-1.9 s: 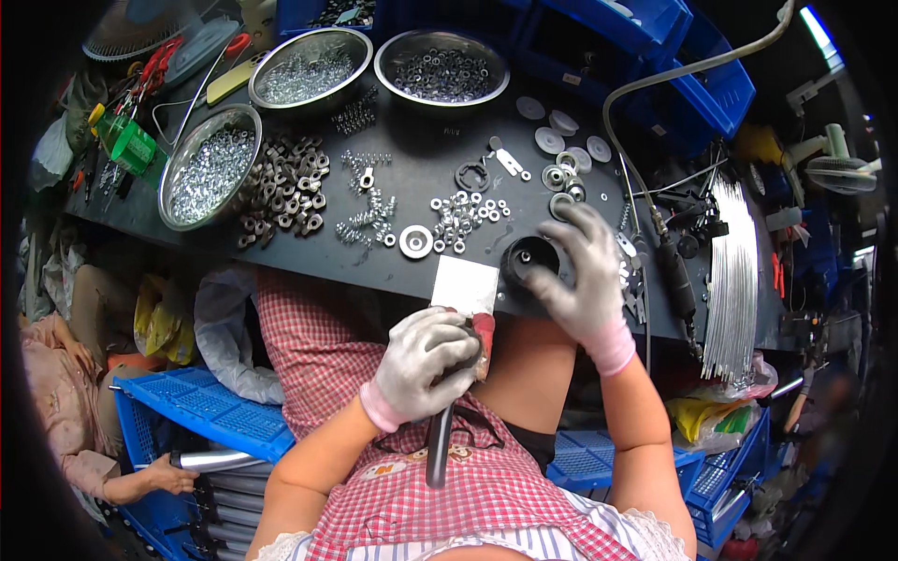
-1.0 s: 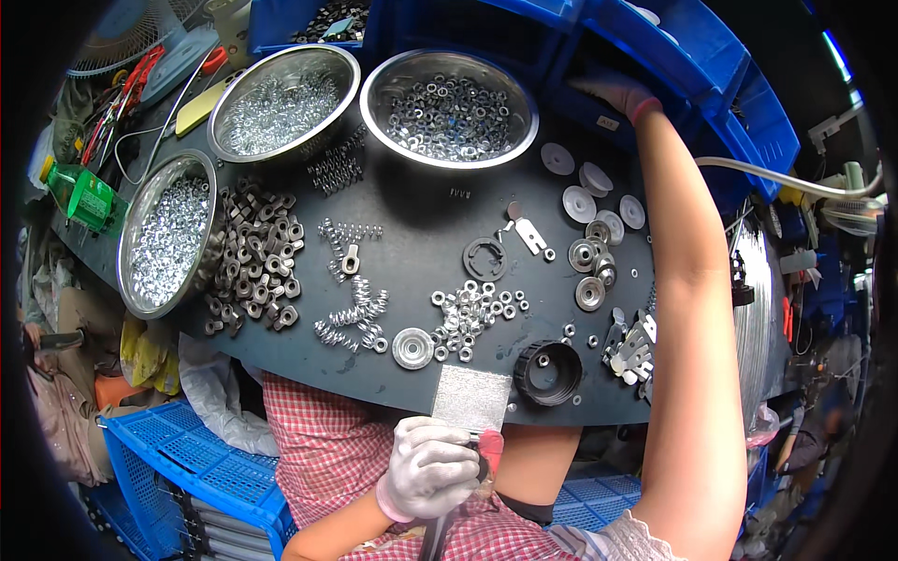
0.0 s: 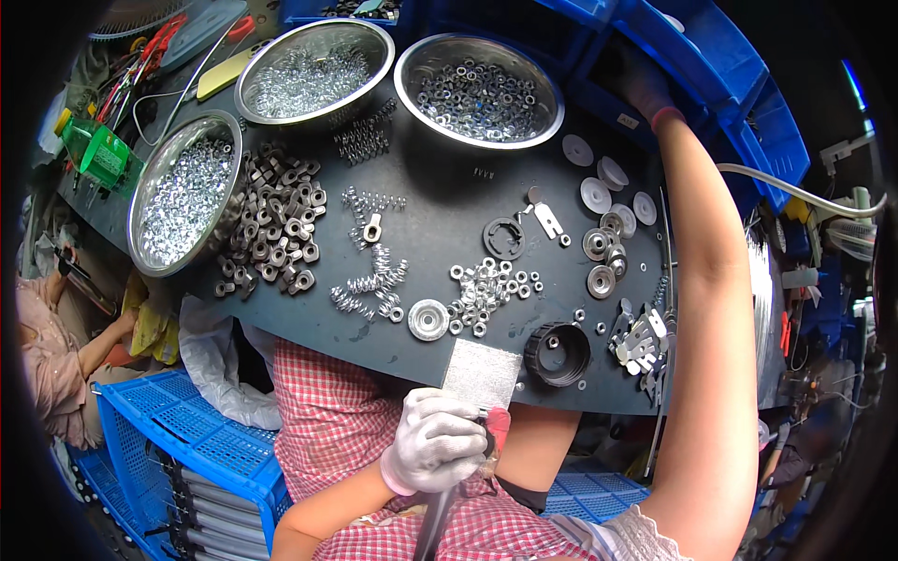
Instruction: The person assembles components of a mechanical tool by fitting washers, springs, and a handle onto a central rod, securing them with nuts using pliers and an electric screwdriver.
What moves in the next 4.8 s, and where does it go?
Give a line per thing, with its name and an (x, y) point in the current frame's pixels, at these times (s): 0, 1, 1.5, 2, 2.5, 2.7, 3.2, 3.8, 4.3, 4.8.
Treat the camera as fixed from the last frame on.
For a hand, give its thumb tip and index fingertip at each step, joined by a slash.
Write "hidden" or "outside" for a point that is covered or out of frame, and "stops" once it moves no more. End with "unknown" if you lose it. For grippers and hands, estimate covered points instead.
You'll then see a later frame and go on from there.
black round cup housing: (557, 353) (557, 353) (557, 353) (560, 328) (476, 439) (474, 444) (484, 439) (483, 437) (473, 433) (468, 417)
black disc with holes: hidden hidden hidden hidden hidden (732, 262) (636, 348) (485, 440) stops
tool body with black handle: (439, 508) (448, 507) (454, 504) (444, 495) (444, 501) (442, 510) (452, 512) (458, 508) (448, 508) (442, 494)
bunch of black plastic rings: hidden (596, 143) (600, 183) stops
left hand: (481, 458)/(483, 445) (487, 442)/(483, 435) (504, 452)/(484, 402) (505, 460)/(491, 400) (491, 467)/(469, 391) (487, 457)/(467, 410) (513, 470)/(474, 396) (511, 455)/(487, 399) (500, 455)/(471, 394) (486, 440)/(457, 380)
right hand: (605, 68)/(606, 41) (581, 164)/(575, 138) (520, 428)/(523, 426) (562, 350)/(570, 337) (547, 422)/(555, 415) (718, 256)/(725, 254) (631, 356)/(639, 329) (521, 464)/(503, 449) (503, 475)/(473, 454) (504, 470)/(477, 447)

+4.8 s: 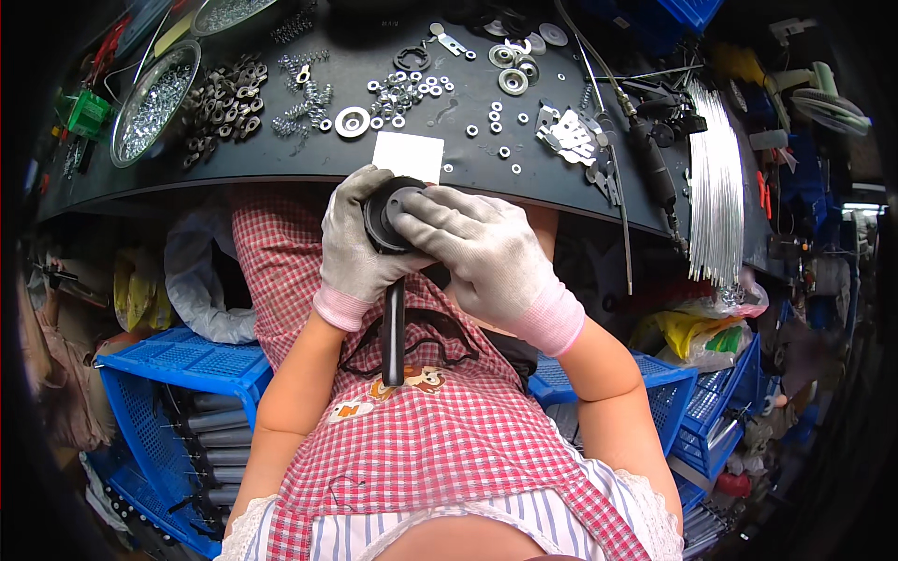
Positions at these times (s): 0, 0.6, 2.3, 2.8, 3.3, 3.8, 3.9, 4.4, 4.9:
black round cup housing: (397, 215) (413, 214) (428, 215) (429, 214) (431, 207) (436, 203) (431, 202) (447, 212) (453, 212)
black disc with holes: (401, 212) (415, 216) (430, 213) (429, 216) (431, 207) (435, 205) (430, 204) (445, 213) (451, 213)
black electric screwdriver: (654, 168) (657, 163) (503, 162) (448, 157) (468, 143) (668, 143) (654, 143) (643, 160) (643, 160)
tool body with black handle: (394, 317) (400, 321) (414, 325) (414, 327) (413, 325) (433, 295) (429, 293) (417, 303) (434, 305)
central metal rod: hidden (414, 216) hidden hidden hidden (436, 202) (431, 203) (460, 220) (475, 218)
left hand: (427, 247)/(379, 180) (449, 254)/(388, 179) (457, 244)/(407, 175) (457, 238)/(410, 179) (462, 236)/(411, 174) (463, 240)/(410, 174) (432, 235)/(401, 179) (424, 260)/(423, 255) (420, 243)/(418, 240)
right hand: (443, 259)/(398, 218) (654, 165)/(674, 153) (575, 111)/(534, 39) (502, 94)/(438, 42) (548, 114)/(455, 38) (655, 145)/(675, 148) (644, 153)/(667, 153) (403, 298)/(417, 249) (404, 251)/(404, 268)

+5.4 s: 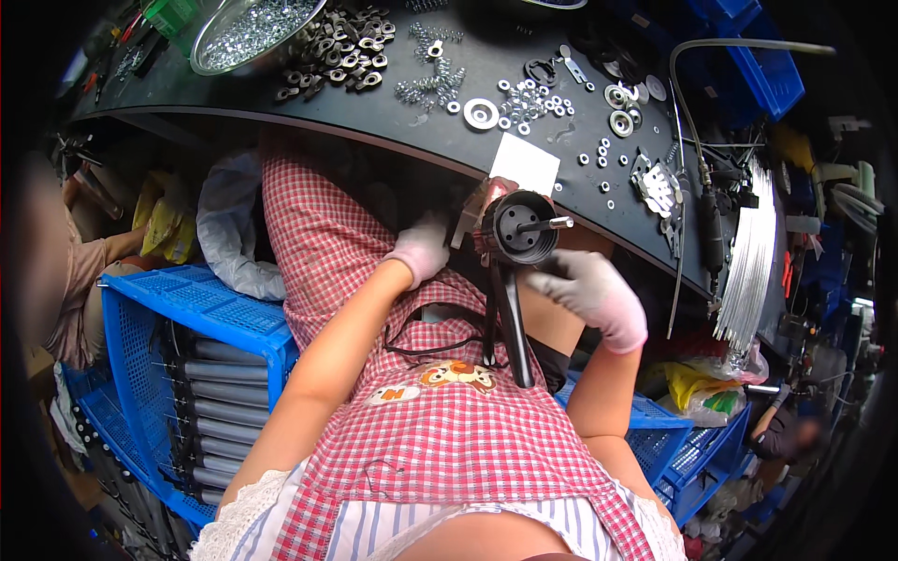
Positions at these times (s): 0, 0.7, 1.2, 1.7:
tool body with black handle: (508, 316) (513, 339) stops
small metal nut: hidden (596, 182) (561, 229) (564, 228)
left hand: (449, 242)/(447, 220) (554, 230)/(549, 216) (551, 237)/(543, 217) (559, 231)/(537, 221)
right hand: (534, 268)/(539, 258) (585, 183)/(587, 171) (560, 247)/(566, 204) (619, 243)/(583, 215)

